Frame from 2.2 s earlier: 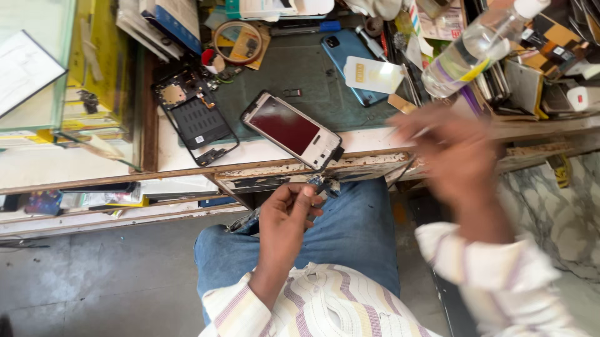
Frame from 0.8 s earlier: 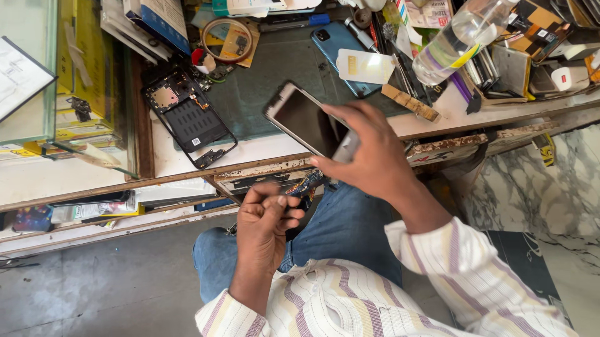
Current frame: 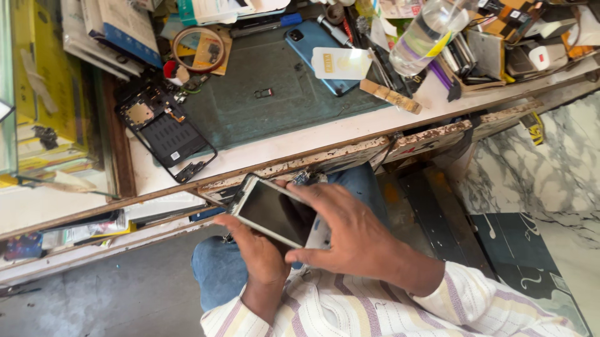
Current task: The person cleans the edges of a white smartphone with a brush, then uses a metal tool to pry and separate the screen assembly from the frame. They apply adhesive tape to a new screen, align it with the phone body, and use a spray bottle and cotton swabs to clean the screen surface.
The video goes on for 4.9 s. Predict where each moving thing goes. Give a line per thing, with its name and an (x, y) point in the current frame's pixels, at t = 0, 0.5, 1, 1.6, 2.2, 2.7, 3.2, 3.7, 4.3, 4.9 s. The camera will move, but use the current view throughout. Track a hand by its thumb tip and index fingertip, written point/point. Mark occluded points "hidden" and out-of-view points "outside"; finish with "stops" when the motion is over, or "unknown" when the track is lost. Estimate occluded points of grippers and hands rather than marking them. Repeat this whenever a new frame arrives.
white smartphone frame with black panel: (278, 214) (280, 227) (289, 237) (288, 241) (274, 246) (290, 242) (312, 235) (329, 247) (334, 251) (337, 253)
purple toothbrush: (441, 75) (441, 75) (441, 75) (432, 86) (424, 95) (444, 106) (444, 154) (354, 210) (361, 194) (362, 177)
left hand: (216, 218)/(269, 186) (214, 215)/(272, 189) (225, 219)/(286, 197) (221, 217)/(287, 204) (209, 221)/(270, 202) (228, 213)/(289, 195) (254, 199)/(317, 180) (284, 197)/(345, 179) (296, 198)/(355, 200) (303, 198)/(362, 204)
right hand: (289, 261)/(292, 184) (387, 138)/(402, 115) (431, 96)/(445, 97) (408, 108)/(433, 92) (435, 110)/(443, 102) (450, 135)/(456, 117) (458, 168)/(433, 176) (380, 200)/(388, 188) (381, 174)/(392, 164) (377, 169)/(389, 154)

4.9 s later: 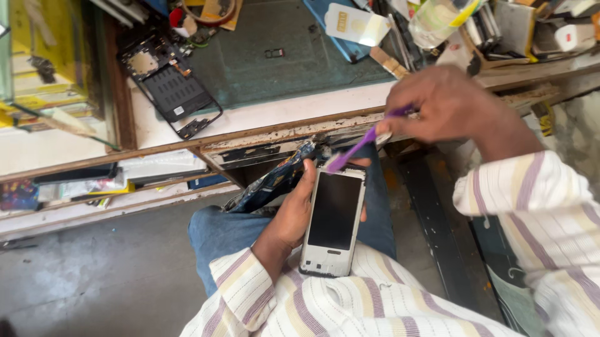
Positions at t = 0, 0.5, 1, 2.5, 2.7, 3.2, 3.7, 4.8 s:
white smartphone frame with black panel: (333, 221) (329, 220) (331, 221) (305, 214) (312, 212) (313, 198) (305, 212) (315, 206)
purple toothbrush: (367, 139) (365, 134) (365, 135) (482, 91) (476, 78) (469, 65) stops
left hand: (303, 160)/(363, 173) (299, 158)/(360, 170) (300, 159)/(360, 172) (249, 161)/(322, 165) (254, 158)/(324, 157) (251, 147)/(330, 146) (240, 163)/(320, 147) (265, 155)/(328, 157)
right hand: (382, 138)/(396, 125) (377, 137)/(388, 126) (381, 136)/(394, 125) (499, 108)/(506, 93) (486, 87)/(508, 86) (387, 162)/(392, 155) (341, 182)/(340, 161) (357, 164)/(356, 154)

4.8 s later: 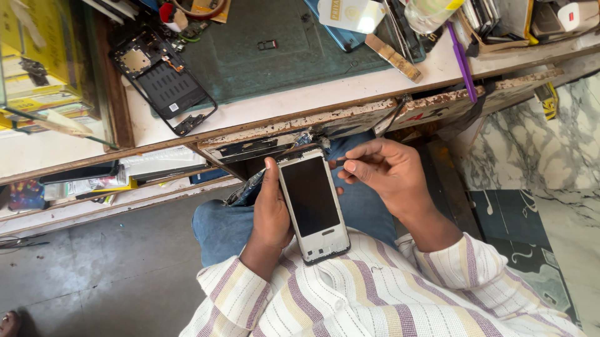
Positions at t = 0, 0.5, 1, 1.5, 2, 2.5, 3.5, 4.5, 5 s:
white smartphone frame with black panel: (313, 205) (319, 210) (316, 211) (319, 216) (324, 209) (326, 208) (319, 210) (312, 202) (311, 198)
small thin black strip: (339, 160) (305, 159) (302, 160) hidden hidden hidden hidden hidden hidden
left hand: (266, 160)/(325, 158) (277, 163)/(313, 155) (307, 168)/(320, 155) (318, 179)/(329, 160) (319, 197)/(332, 170) (323, 193)/(336, 168) (317, 188)/(332, 166) (305, 178)/(321, 160) (299, 165)/(314, 155)
right hand: (352, 165)/(350, 156) (318, 162)/(317, 151) (314, 163)/(312, 153) (328, 178)/(322, 163) (328, 199)/(336, 173) (332, 193)/(336, 184) (325, 184)/(325, 175) (318, 178)/(319, 166) (314, 168)/(317, 150)

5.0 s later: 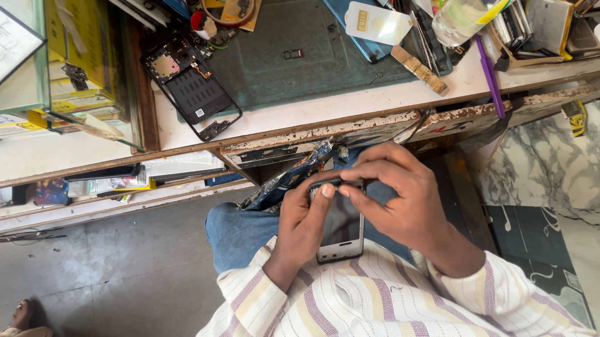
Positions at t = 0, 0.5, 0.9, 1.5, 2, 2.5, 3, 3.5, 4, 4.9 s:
white smartphone frame with black panel: (340, 221) (340, 219) (340, 221) (338, 219) (334, 218) (333, 222) (330, 225) (324, 226) (322, 227) (318, 226)
left hand: (328, 185)/(343, 175) (326, 180)/(336, 174) (325, 183)/(332, 181) (321, 183)/(332, 174) (319, 182)/(331, 176) (320, 181)/(330, 181) (320, 187)/(329, 184) (316, 191)/(324, 184) (314, 192)/(321, 184) (310, 192)/(317, 187)
right hand: (345, 190)/(350, 172) (343, 185)/(342, 168) (343, 186)/(341, 170) (345, 176)/(339, 165) (339, 174)/(337, 166) (334, 181)/(336, 173) (325, 187)/(327, 176) (320, 185)/(326, 173) (315, 187)/(320, 176) (322, 190)/(317, 179)

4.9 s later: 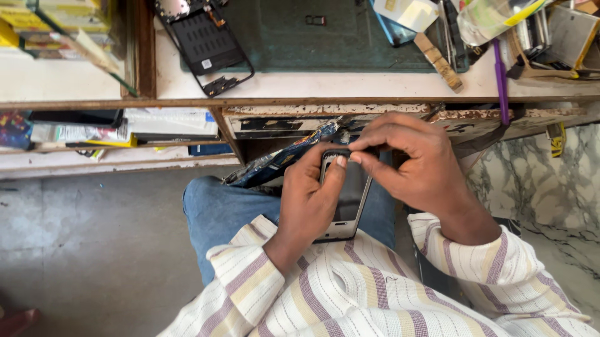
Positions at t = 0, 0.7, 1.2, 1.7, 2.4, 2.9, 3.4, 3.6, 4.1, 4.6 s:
white smartphone frame with black panel: (348, 195) (371, 191) (372, 189) (365, 188) (360, 197) (351, 197) (350, 200) stops
left hand: (343, 158)/(349, 155) (365, 178)/(370, 167) (366, 176)/(370, 165) (359, 171)/(363, 162) (353, 169)/(355, 167) (343, 164)/(353, 161) (340, 162)/(343, 168) (341, 166)/(343, 170) (341, 166)/(344, 168) (337, 165)/(340, 169)
right hand: (358, 157)/(357, 143) (386, 181)/(388, 167) (388, 179)/(393, 165) (381, 181)/(382, 166) (369, 170)/(375, 161) (368, 166)/(365, 155) (361, 164)/(359, 153) (357, 167)/(354, 157) (359, 171)/(356, 160) (353, 166)/(352, 157)

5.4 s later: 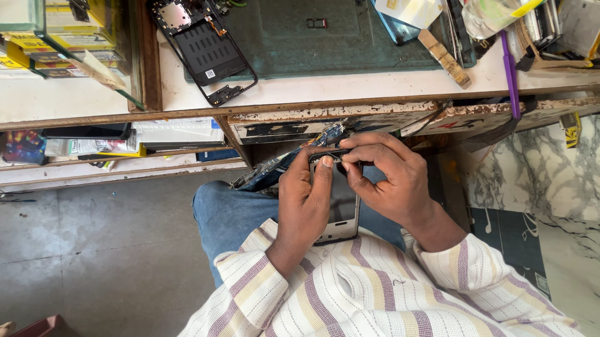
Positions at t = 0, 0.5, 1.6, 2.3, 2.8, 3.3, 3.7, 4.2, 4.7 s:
white smartphone frame with black panel: (339, 198) (330, 195) (343, 200) (352, 206) (347, 203) (347, 204) (349, 204) (349, 210) (353, 215)
small thin black strip: (337, 153) (365, 142) (352, 158) (354, 166) (351, 162) (352, 165) (354, 166) (355, 173) (357, 178)
left hand: (327, 158)/(335, 157) (311, 151)/(324, 145) (339, 160)/(341, 165) (350, 174)/(345, 177) (342, 170)/(339, 175) (342, 171)/(342, 175) (344, 173)/(341, 176) (345, 177)/(340, 183) (352, 182)/(345, 185)
right hand: (344, 162)/(348, 154) (377, 144)/(374, 143) (361, 158)/(359, 158) (361, 165)/(363, 163) (361, 165)/(357, 162) (364, 165)/(358, 165) (365, 169)/(360, 166) (368, 171)/(366, 167) (365, 187)/(368, 179)

